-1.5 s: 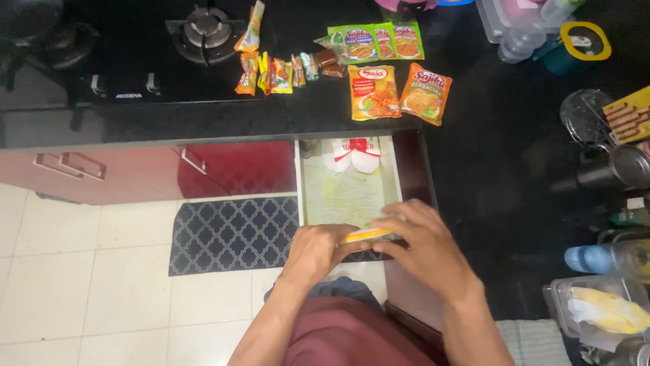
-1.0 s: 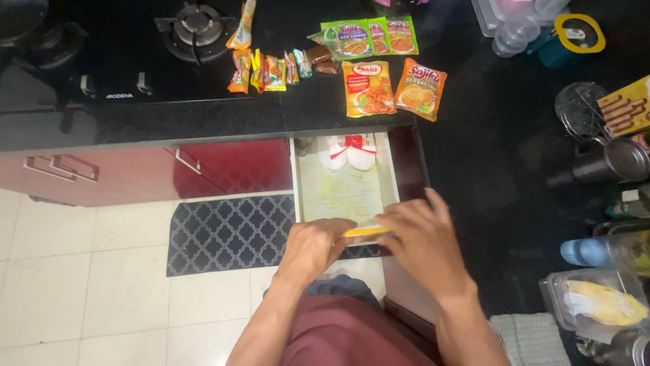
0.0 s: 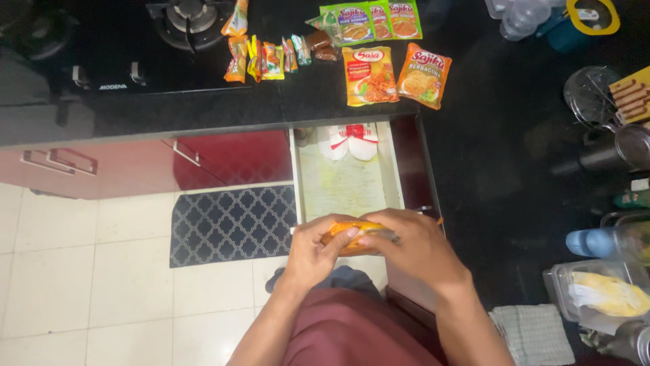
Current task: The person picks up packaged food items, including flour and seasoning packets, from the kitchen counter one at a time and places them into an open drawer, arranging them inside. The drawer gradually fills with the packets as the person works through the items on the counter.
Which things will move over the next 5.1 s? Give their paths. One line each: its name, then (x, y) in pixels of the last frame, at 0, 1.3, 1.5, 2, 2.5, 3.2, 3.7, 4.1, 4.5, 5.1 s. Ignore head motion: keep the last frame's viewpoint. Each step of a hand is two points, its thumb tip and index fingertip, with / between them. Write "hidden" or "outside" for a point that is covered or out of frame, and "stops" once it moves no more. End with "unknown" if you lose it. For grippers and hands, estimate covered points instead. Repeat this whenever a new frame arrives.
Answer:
left hand: (354, 230)/(356, 222) (359, 235)/(357, 224) (355, 234)/(353, 225) (355, 240)/(350, 219) (364, 246)/(359, 217) (361, 235)/(361, 225) (357, 234)/(359, 223) (347, 230)/(348, 222) (352, 235)/(349, 225) (353, 236)/(350, 227)
right hand: (368, 239)/(369, 222) (376, 220)/(379, 208) (377, 230)/(385, 187) (395, 222)/(398, 216) (376, 234)/(385, 233) (368, 241)/(369, 223) (371, 237)/(370, 216) (382, 223)/(379, 218) (374, 233)/(376, 225) (357, 250)/(358, 224)

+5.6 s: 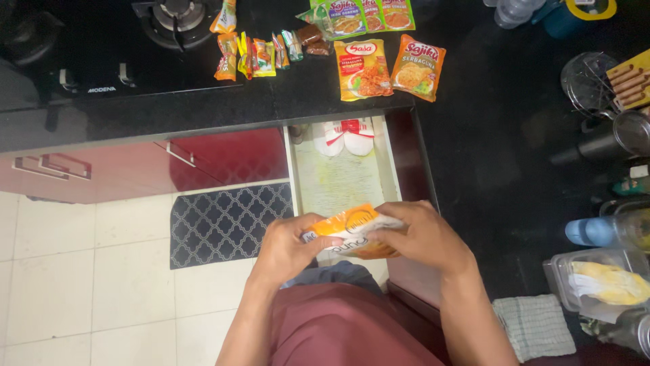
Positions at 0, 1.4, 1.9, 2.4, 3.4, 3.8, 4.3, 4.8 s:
orange and white Kobe breadcrumb packet: (351, 231) (346, 203) (335, 207) (343, 201) (333, 211) (339, 218) (368, 197) (373, 188)
left hand: (339, 241)/(331, 225) (334, 224)/(325, 200) (332, 227)/(311, 199) (337, 236)/(326, 198) (321, 215)/(322, 206) (327, 222)/(326, 207) (353, 191)/(354, 183) (365, 206)/(361, 193)
right hand: (371, 236)/(374, 212) (363, 221)/(359, 201) (346, 231)/(340, 203) (347, 231)/(339, 201) (356, 207)/(349, 196) (350, 225)/(351, 190) (383, 232)/(383, 217) (398, 202)/(394, 190)

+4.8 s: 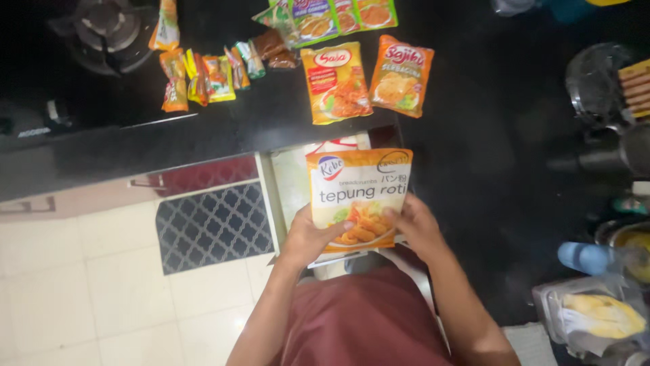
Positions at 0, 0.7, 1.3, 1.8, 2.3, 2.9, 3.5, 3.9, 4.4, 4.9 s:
orange and white Kobe breadcrumb packet: (359, 199) (324, 207) (334, 211) (327, 215) (333, 213) (330, 214) (337, 212) (338, 209) (342, 211) (345, 207)
left hand: (350, 224)/(346, 207) (311, 206)/(308, 205) (316, 200)/(296, 196) (316, 226)/(304, 222) (331, 208)/(334, 179) (328, 222)/(308, 191) (322, 217)/(311, 203) (334, 221)/(322, 198) (351, 259)/(330, 240) (358, 263)/(333, 242)
right hand: (385, 211)/(382, 197) (342, 199)/(341, 193) (349, 209)/(359, 191) (334, 199)/(330, 170) (336, 189)/(332, 167) (328, 213)/(330, 176) (329, 251)/(333, 216) (343, 239)/(341, 218) (333, 222)/(329, 196) (301, 215)/(294, 177)

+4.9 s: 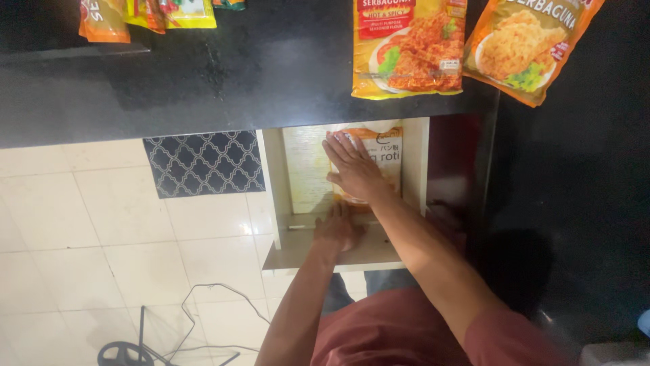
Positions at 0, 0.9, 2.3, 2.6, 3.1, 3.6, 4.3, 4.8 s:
orange and white Kobe breadcrumb packet: (368, 165) (361, 160) (372, 155) (371, 155) (368, 168) (365, 172) (358, 166) (339, 176)
left hand: (370, 227)/(345, 196) (345, 210)/(349, 193) (266, 189)/(274, 191) (276, 196)/(280, 200) (321, 222)/(322, 217) (316, 223)/(312, 221) (351, 174)/(337, 173) (339, 187)/(331, 181)
right hand: (313, 173)/(309, 123) (347, 176)/(367, 136) (345, 184)/(350, 164) (340, 188)/(346, 166) (326, 173)/(325, 134) (343, 173)/(360, 136) (343, 179)/(367, 156) (350, 178)/(363, 160)

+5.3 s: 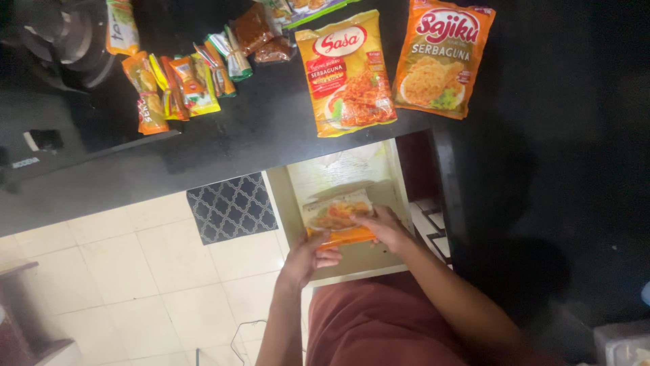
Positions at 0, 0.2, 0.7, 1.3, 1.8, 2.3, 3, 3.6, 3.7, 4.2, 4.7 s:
orange and white Kobe breadcrumb packet: (339, 219) (345, 233) (344, 228) (349, 208) (357, 227) (376, 214) (343, 191) (307, 205) (312, 207) (338, 223) (355, 199)
white kitchen drawer: (335, 208) (335, 208) (335, 208) (335, 208) (335, 208) (335, 208) (335, 208) (351, 199) (351, 202) (344, 219) (344, 219)
left hand: (330, 228)/(326, 220) (312, 221)/(335, 221) (331, 241)/(328, 226) (345, 222)/(337, 203) (357, 234)/(354, 219) (351, 226)/(344, 218) (313, 213)/(311, 202) (290, 228)/(295, 227) (297, 228)/(304, 234) (318, 234)/(334, 239) (322, 202)/(334, 193)
right hand: (345, 213)/(348, 215) (354, 223)/(354, 226) (365, 226)/(360, 208) (376, 204)/(373, 177) (377, 229)/(376, 219) (399, 202)/(398, 196) (388, 184)/(396, 154) (354, 216)/(351, 204) (355, 224)/(354, 213) (361, 250)/(358, 234) (376, 210)/(365, 194)

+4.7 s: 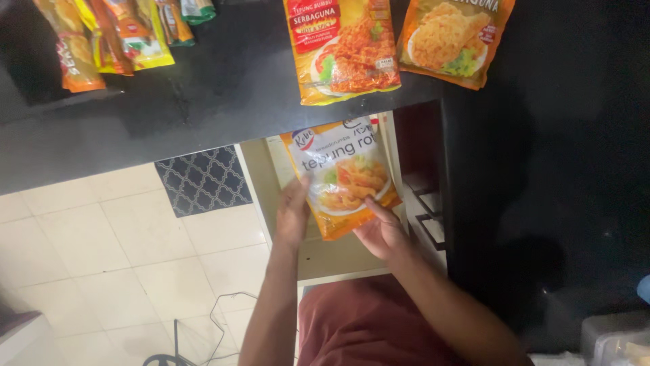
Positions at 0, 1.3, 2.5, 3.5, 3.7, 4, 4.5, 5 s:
orange and white Kobe breadcrumb packet: (341, 175) (345, 231) (351, 162) (347, 152) (347, 152) (345, 150) (345, 145) (347, 144)
left hand: (306, 177)/(319, 167) (322, 198)/(323, 212) (305, 127)/(307, 113) (310, 135)/(311, 145) (308, 139)/(315, 143) (306, 134)/(308, 143) (303, 137)/(296, 127) (311, 137)/(312, 134)
right hand: (365, 188)/(352, 169) (361, 232)/(355, 223) (343, 167)/(344, 139) (376, 129)/(352, 122) (376, 129)/(353, 122) (373, 124)/(356, 116) (368, 113)/(353, 108) (367, 119)/(357, 121)

